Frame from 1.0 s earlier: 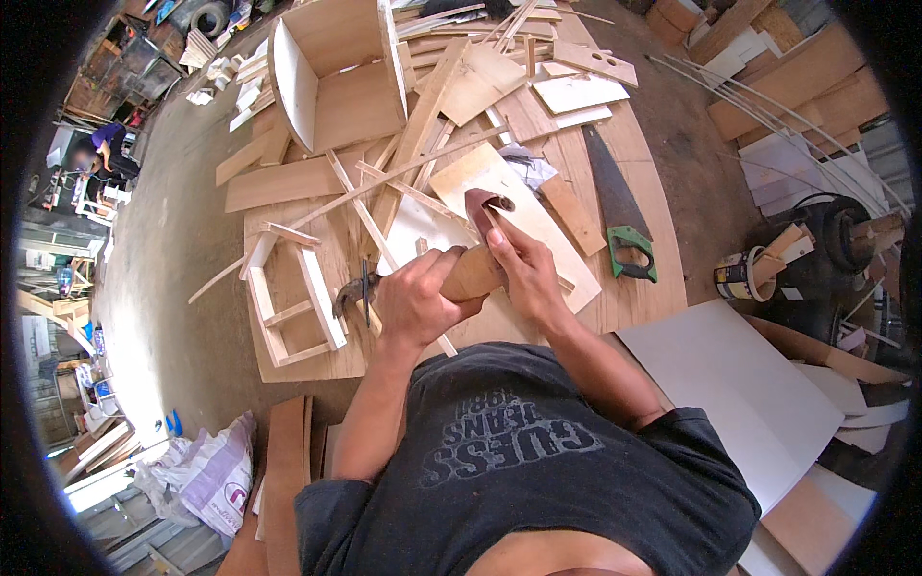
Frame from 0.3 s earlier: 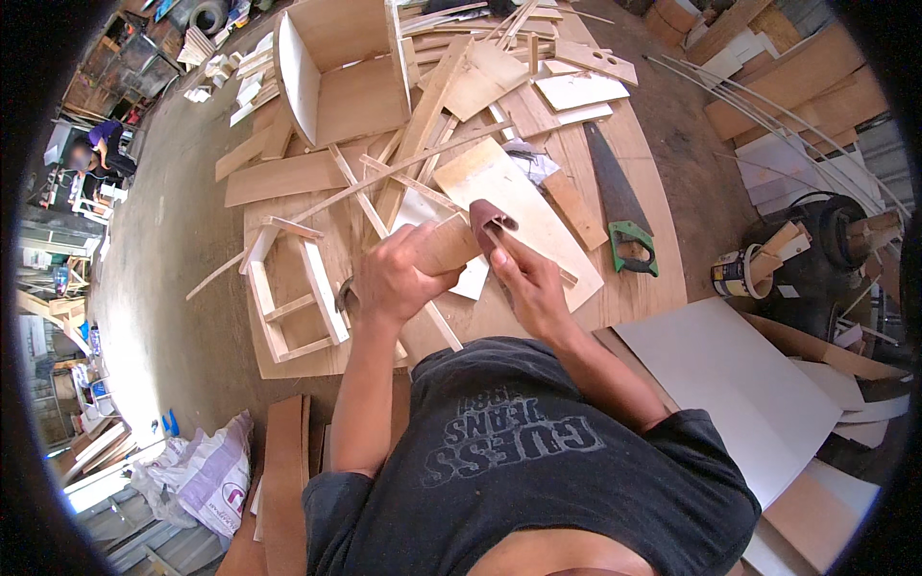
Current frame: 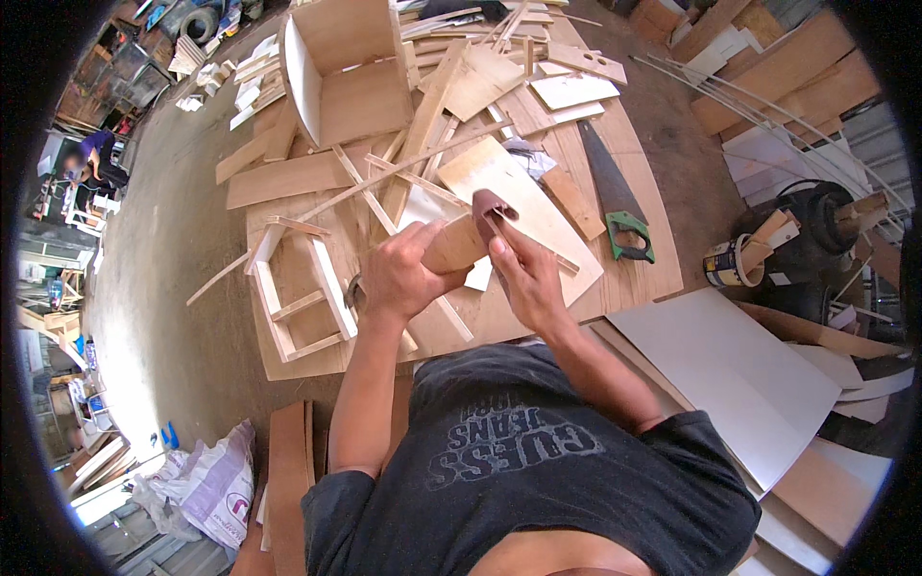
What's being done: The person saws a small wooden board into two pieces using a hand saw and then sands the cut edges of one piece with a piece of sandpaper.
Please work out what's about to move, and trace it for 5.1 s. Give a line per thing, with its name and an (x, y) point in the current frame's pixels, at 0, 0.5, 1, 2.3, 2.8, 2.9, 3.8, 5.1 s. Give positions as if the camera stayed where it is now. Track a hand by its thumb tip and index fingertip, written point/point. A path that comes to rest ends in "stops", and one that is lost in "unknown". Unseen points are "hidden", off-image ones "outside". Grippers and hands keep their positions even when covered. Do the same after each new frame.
small flat wooden board piece: (454, 246) (431, 309) (405, 303) (402, 314) (388, 286) (414, 314) (390, 295) (399, 300)
folded reddish-brown sandpaper: (488, 215) (447, 236) (429, 255) (418, 254) (422, 268) (422, 251) (415, 261) (410, 245)
left hand: (477, 278)/(457, 236) (437, 325)/(427, 278) (412, 323)/(397, 283) (406, 331)/(392, 290) (405, 314)/(389, 275) (417, 330)/(403, 290) (398, 315)/(380, 281) (404, 317)/(389, 283)
right hand: (495, 237)/(489, 225) (450, 266)/(458, 244) (428, 287)/(439, 261) (419, 279)/(426, 257) (422, 287)/(429, 262) (423, 275)/(430, 255) (417, 281)/(419, 262) (416, 262)/(416, 251)

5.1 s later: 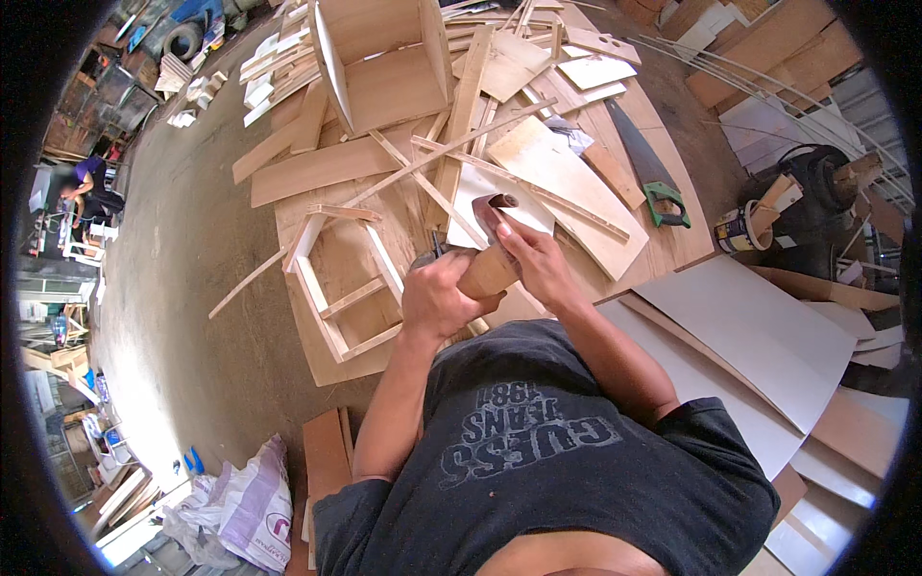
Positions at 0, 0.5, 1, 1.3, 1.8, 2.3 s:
small flat wooden board piece: (487, 274) (458, 253) (482, 268) (484, 271) (433, 236) (453, 257)
folded reddish-brown sandpaper: (490, 217) (495, 232) (492, 216) (492, 209) (494, 249) (517, 220)
left hand: (494, 290)/(474, 257) (481, 282)/(460, 245) (489, 285)/(473, 248) (492, 287)/(474, 249) (460, 258)/(433, 219) (474, 277)/(446, 226)
right hand: (502, 233)/(492, 225) (502, 246)/(497, 232) (503, 231)/(496, 221) (500, 231)/(497, 222) (506, 253)/(498, 245) (534, 228)/(513, 218)

